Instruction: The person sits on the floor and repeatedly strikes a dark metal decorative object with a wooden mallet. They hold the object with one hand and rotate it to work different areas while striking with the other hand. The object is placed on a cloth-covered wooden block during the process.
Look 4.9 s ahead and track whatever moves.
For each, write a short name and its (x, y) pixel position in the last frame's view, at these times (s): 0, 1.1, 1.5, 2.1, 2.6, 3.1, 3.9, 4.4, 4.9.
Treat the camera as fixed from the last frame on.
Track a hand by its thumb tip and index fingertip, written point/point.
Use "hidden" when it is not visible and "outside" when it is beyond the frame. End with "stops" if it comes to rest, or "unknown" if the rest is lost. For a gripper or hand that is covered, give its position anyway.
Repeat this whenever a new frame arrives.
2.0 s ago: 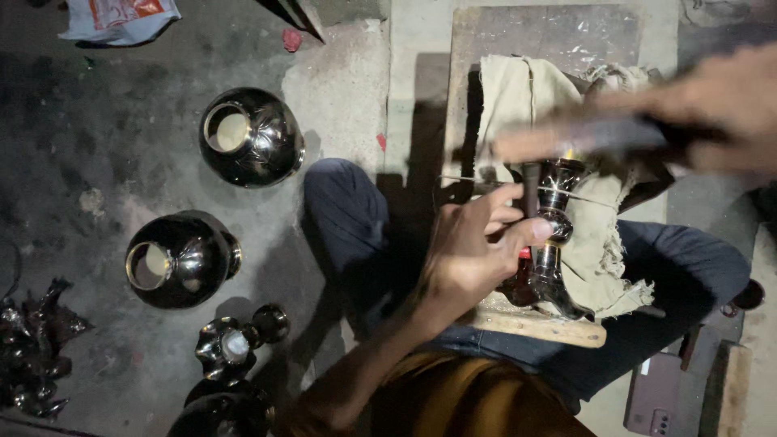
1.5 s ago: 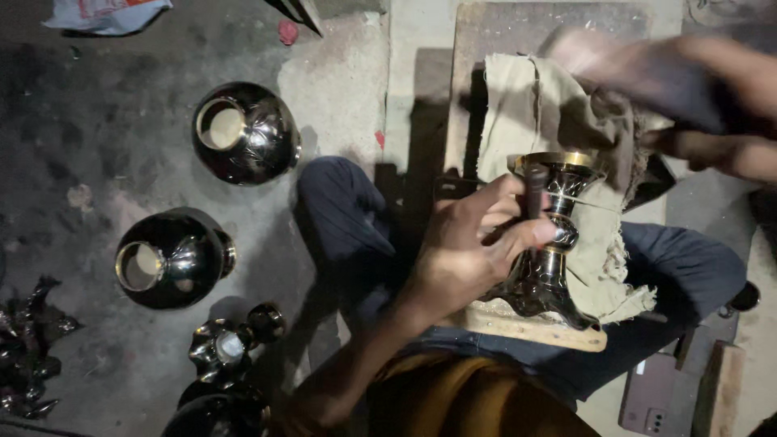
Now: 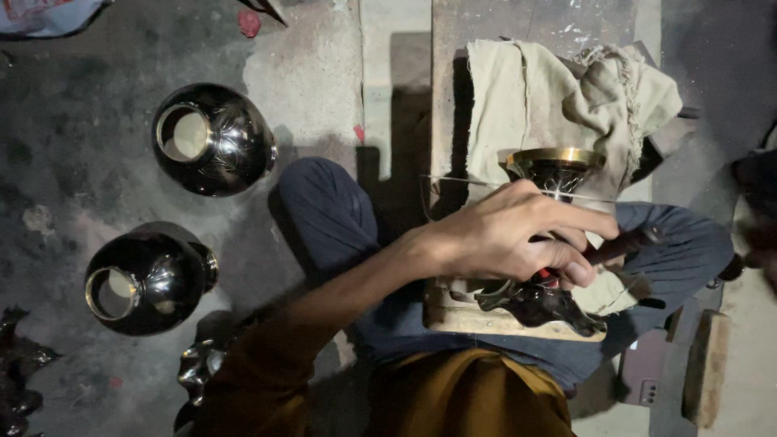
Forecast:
wooden mallet block: (759, 200) (751, 235) (717, 204) (639, 135) (522, 91) (530, 152) (559, 70) (498, 136) (508, 108)
dark metal chisel: (617, 248) (615, 250) (592, 227) (537, 208) (501, 218) (486, 225) (498, 226) (493, 233) (491, 231)
left hand: (583, 275)/(607, 234) (575, 261)/(607, 242) (566, 250)/(578, 222) (547, 230)/(542, 199) (521, 230)/(512, 225) (511, 240)/(493, 243) (521, 236)/(516, 232) (527, 244)/(516, 243) (514, 237)/(512, 238)
right hand: (700, 241)/(697, 226) (684, 248)/(685, 226) (673, 208)/(678, 166) (663, 174)/(618, 129) (611, 124)/(586, 105) (607, 120)/(539, 119) (584, 122)/(566, 45) (606, 154)/(520, 109) (593, 138)/(521, 67)

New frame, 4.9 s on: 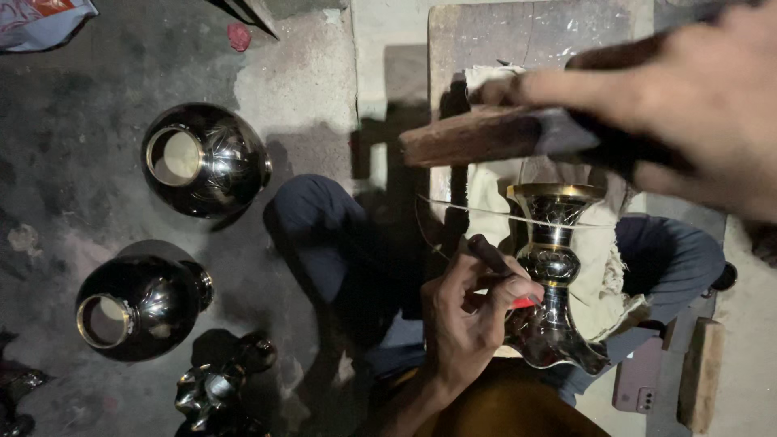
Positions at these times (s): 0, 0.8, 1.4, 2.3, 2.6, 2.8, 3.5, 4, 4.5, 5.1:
wooden mallet block: (510, 136) (676, 153) (723, 154) outside (640, 187) (704, 161) (761, 167) (674, 194) (620, 172) (709, 71)
dark metal chisel: (495, 262) (536, 261) (569, 259) (584, 249) (596, 245) (608, 250) (636, 247) (623, 246) (577, 251) (557, 251)
left hand: (519, 271)/(516, 269) (556, 284)/(547, 262) (581, 277)/(581, 262) (592, 274)/(586, 236) (600, 275)/(601, 227) (610, 276)/(620, 214) (629, 270)/(644, 222) (595, 258)/(623, 215) (570, 275)/(582, 245) (575, 276)/(560, 238)
right hand: (597, 168)/(524, 95) (656, 197)/(637, 135) (716, 198)/(730, 126) (711, 201)/(670, 129) (708, 227)/(663, 160) (695, 220)/(693, 144) (702, 220)/(716, 183) (674, 215)/(675, 189) (690, 199)/(637, 146) (687, 179)/(632, 112)

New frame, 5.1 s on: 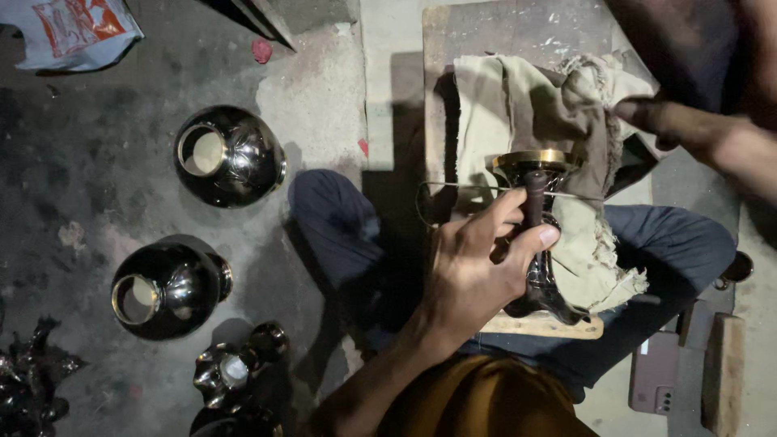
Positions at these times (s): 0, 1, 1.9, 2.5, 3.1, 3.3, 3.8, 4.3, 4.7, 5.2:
wooden mallet block: (680, 49) (630, 33) (573, 148) (661, 115) (661, 166) (661, 180) (687, 162) (628, 148) (548, 72) (541, 164)
dark metal chisel: (534, 211) (509, 215) (529, 208) (567, 208) (584, 202) (581, 206) (579, 215) (544, 204) (508, 204) (489, 216)
left hand: (552, 234)/(535, 198) (532, 228)/(517, 216) (539, 235)/(531, 209) (569, 230)/(573, 179) (568, 231)/(585, 176) (565, 231)/(580, 180) (579, 232)/(582, 192) (546, 225)/(542, 191) (523, 226)/(512, 196) (519, 230)/(504, 233)
right hand: (669, 153)/(613, 93) (636, 147)/(596, 73) (655, 151)/(574, 92) (663, 176)/(648, 96) (661, 193)/(655, 127) (660, 208)/(642, 141) (672, 206)/(643, 145) (642, 166)/(623, 119) (608, 122)/(553, 97) (610, 126)/(537, 109)

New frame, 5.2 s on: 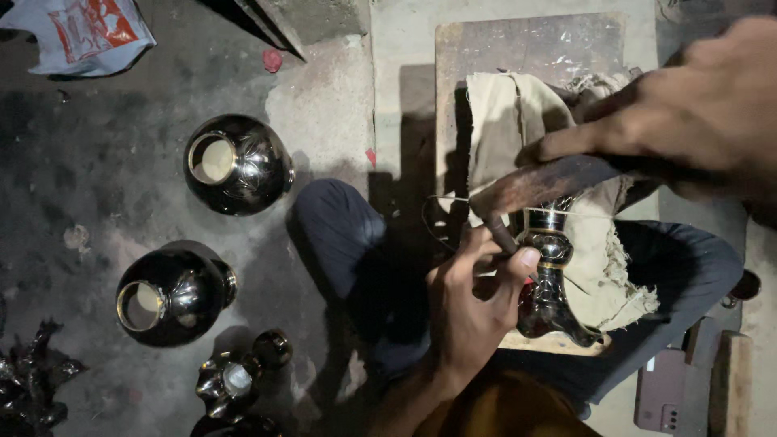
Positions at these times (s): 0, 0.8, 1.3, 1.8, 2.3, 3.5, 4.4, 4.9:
wooden mallet block: (552, 182) (599, 137) (632, 129) (617, 165) (730, 245) hidden hidden hidden
dark metal chisel: (500, 233) (545, 227) (544, 227) (547, 226) (406, 238) (508, 345) (393, 220) (404, 174)
black fluted metal vase neck: (546, 252) (546, 252) (546, 252) (546, 252) (546, 252) (551, 255) (496, 197) (490, 187)
thin holding string: (546, 211) (546, 211) (546, 211) (546, 211) (546, 211) (596, 195) (534, 155) (534, 155)
left hand: (531, 249)/(515, 250) (561, 248)/(546, 235) (553, 249)/(558, 240) (549, 255)/(554, 259) (421, 245)/(424, 238) (592, 342)/(526, 330) (467, 233)/(406, 167) (457, 199)/(420, 117)
right hand: (622, 146)/(548, 127) (637, 169)/(586, 95) (618, 156)/(595, 97) (679, 187)/(614, 117) (679, 248)/(752, 232) (581, 186)/(592, 159) (774, 158)/outside (702, 180)/(726, 167)

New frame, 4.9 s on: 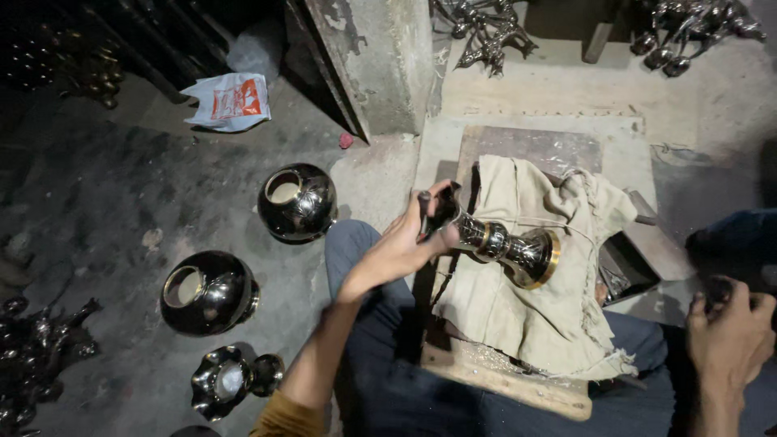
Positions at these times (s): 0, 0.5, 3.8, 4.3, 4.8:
dark metal chisel: (424, 214) (414, 199) hidden hidden hidden
black fluted metal vase neck: (489, 240) (488, 237) (268, 321) stops
black fluted metal vase neck: (236, 380) (236, 380) (236, 380) (243, 375) (246, 350)
left hand: (459, 235)/(443, 180) (444, 241)/(436, 175) (286, 331)/(239, 302) (258, 393)/(223, 348) (253, 411)/(202, 315)
right hand: (702, 297)/(723, 287) (687, 297)/(707, 282) (646, 297)/(667, 276) (667, 307)/(693, 290) (666, 302)/(691, 293)

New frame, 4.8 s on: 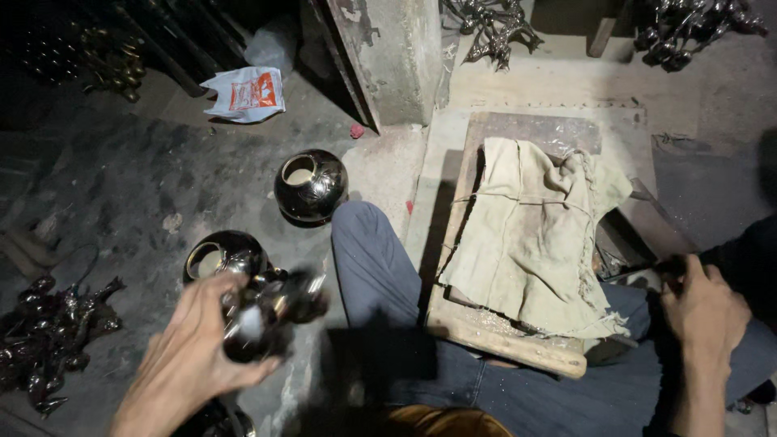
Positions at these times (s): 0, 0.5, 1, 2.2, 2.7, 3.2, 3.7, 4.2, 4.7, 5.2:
dark metal chisel: hidden hidden hidden (463, 316) (467, 272) (471, 232) (474, 194) (543, 170) (572, 194) (586, 208)
black fluted metal vase neck: (270, 311) (508, 225) (553, 235) (532, 253) (522, 253) (526, 242) stops
thin holding string: (532, 203) (532, 203) (532, 203) (532, 203) (549, 186) (511, 264) (514, 255) stops
left hand: (275, 369)/(229, 280) (435, 278)/(413, 277) (500, 314)/(466, 243) (492, 292)/(480, 299) (481, 293)/(489, 293) (481, 279)/(478, 264) (482, 209)/(487, 195) (547, 190)/(555, 174) (560, 208)/(582, 181) (565, 215)/(594, 193)
right hand: (667, 283)/(691, 274) (664, 287)/(682, 261) (656, 291)/(675, 267) (571, 211)/(565, 185) (579, 203)/(579, 182) (540, 284)/(539, 272) (648, 332)/(657, 323) (644, 355)/(625, 361) (748, 353)/(736, 357) (694, 243)/(698, 251)

